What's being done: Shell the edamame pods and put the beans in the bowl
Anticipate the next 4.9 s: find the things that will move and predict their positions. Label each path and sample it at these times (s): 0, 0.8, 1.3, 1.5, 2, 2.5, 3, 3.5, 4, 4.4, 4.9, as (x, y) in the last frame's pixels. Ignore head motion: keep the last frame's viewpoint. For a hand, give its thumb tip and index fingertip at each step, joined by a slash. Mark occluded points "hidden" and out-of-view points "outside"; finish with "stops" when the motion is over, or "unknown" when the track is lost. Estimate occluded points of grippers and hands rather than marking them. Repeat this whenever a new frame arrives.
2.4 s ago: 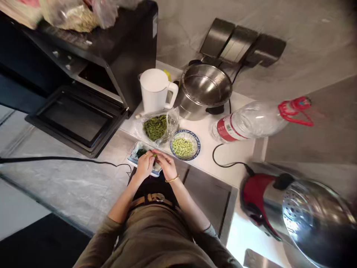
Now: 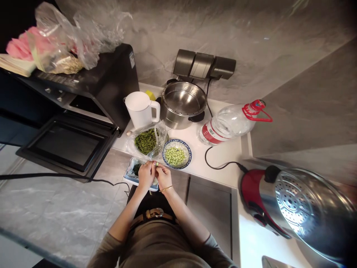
green edamame pod: (156, 165) (140, 158) hidden hidden hidden hidden hidden hidden hidden hidden hidden
green edamame pod: hidden hidden hidden (142, 144) (155, 161) (154, 164) (153, 164) (152, 164) (151, 165) (143, 174) hidden
left hand: (153, 163)/(154, 167) (142, 155)/(143, 154) (143, 148)/(144, 146) (144, 146)/(143, 144) (155, 164)/(155, 161) (154, 166)/(153, 168) (150, 162)/(151, 171) (149, 163)/(152, 170) (150, 167)/(152, 168) (147, 172)/(143, 174) (142, 145)/(145, 144)
right hand: (155, 166)/(154, 163) (164, 161)/(163, 158) (164, 162)/(164, 161) (162, 161)/(162, 160) (155, 159)/(155, 163) unknown

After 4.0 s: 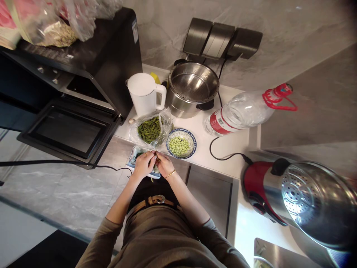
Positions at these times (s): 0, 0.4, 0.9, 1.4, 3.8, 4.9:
green edamame pod: (155, 154) (147, 162) hidden hidden hidden hidden
green edamame pod: hidden hidden hidden (145, 130) (160, 153) (156, 157)
left hand: (154, 156)/(155, 157) (150, 161)/(147, 163) (146, 133)/(148, 133) (145, 131)/(146, 128) (159, 157)/(160, 160) (157, 160)/(157, 166)
right hand: (155, 152)/(156, 153) (164, 150)/(162, 148) stops

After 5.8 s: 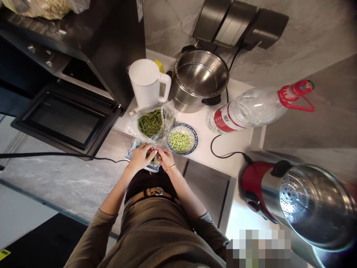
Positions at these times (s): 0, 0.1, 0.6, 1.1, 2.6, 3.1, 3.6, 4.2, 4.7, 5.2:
green edamame pod: (155, 149) (156, 150) (155, 155) (150, 155) (152, 155) (152, 154) (140, 152) hidden hidden hidden
green edamame pod: hidden hidden hidden hidden hidden hidden hidden hidden (151, 127) (162, 141)
handful of shelled edamame beans: hidden hidden hidden hidden hidden (158, 157) (163, 152) hidden hidden hidden
left hand: (154, 150)/(152, 154) (155, 151)/(154, 153) (156, 155)/(151, 162) (150, 148)/(147, 156) (151, 155)/(151, 154) (151, 151)/(153, 151) (146, 150)/(148, 149) (147, 126)/(151, 124) (152, 128)/(152, 127) (160, 145)/(163, 139)
right hand: (157, 146)/(158, 153) (157, 146)/(159, 154) (155, 155)/(155, 161) (153, 155)/(152, 157) (153, 153)/(153, 156) (154, 150)/(152, 152) (164, 146)/(162, 145) (179, 139)/(175, 134) (172, 143)/(171, 139) (166, 140)/(163, 139)

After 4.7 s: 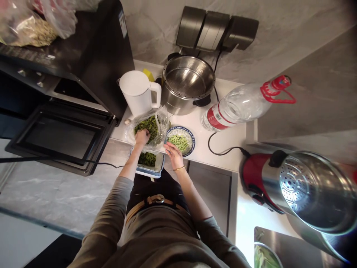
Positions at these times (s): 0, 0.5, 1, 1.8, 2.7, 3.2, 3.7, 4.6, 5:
green edamame pod: (148, 134) (160, 147) (158, 153) (155, 151) (152, 151) (153, 153) (150, 154) (150, 157) (151, 157)
left hand: (149, 134)/(149, 133) (158, 151)/(160, 145) (156, 157)/(157, 157) (154, 155)/(156, 154) (150, 154)/(151, 158) (152, 156)/(152, 159) (147, 156)/(146, 160) (147, 160)/(148, 161) (151, 162)/(149, 162)
right hand: (170, 147)/(168, 144) (163, 146)/(161, 145) (160, 149)/(158, 151) (158, 147)/(155, 149) (155, 150)/(152, 149) (155, 152)/(152, 154) (150, 157)/(149, 153) (150, 159)/(149, 157) (150, 162)/(149, 159)

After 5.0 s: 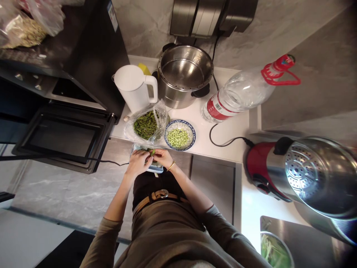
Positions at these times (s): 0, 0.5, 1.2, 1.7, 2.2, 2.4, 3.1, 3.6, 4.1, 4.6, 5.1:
green edamame pod: hidden hidden hidden hidden hidden hidden hidden (139, 128) (158, 146) stops
left hand: (152, 157)/(150, 158) (150, 156)/(150, 159) (149, 152)/(151, 156) (151, 153)/(150, 155) (147, 149)/(147, 149) (140, 131)/(143, 130) (137, 131)/(139, 130) (140, 131)/(142, 130) (158, 148)/(157, 145) (160, 150)/(158, 150) (154, 148)/(159, 150)
right hand: (150, 157)/(150, 154) (151, 158)/(150, 159) (151, 158)/(150, 158) (152, 157)/(150, 153) (163, 146)/(160, 144) (162, 146)/(159, 144) (159, 146)/(156, 145) (160, 145)/(157, 144) (160, 141)/(159, 144) (159, 143)/(158, 145) (158, 145)/(154, 147)

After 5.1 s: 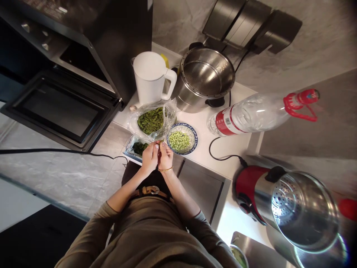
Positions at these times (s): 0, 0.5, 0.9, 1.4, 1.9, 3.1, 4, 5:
left hand: (156, 144)/(160, 148) (158, 143)/(160, 153) (154, 143)/(157, 150) (155, 148)/(159, 150) (154, 144)/(157, 152) (157, 143)/(157, 150) (156, 144)/(154, 149) (152, 143)/(153, 144)

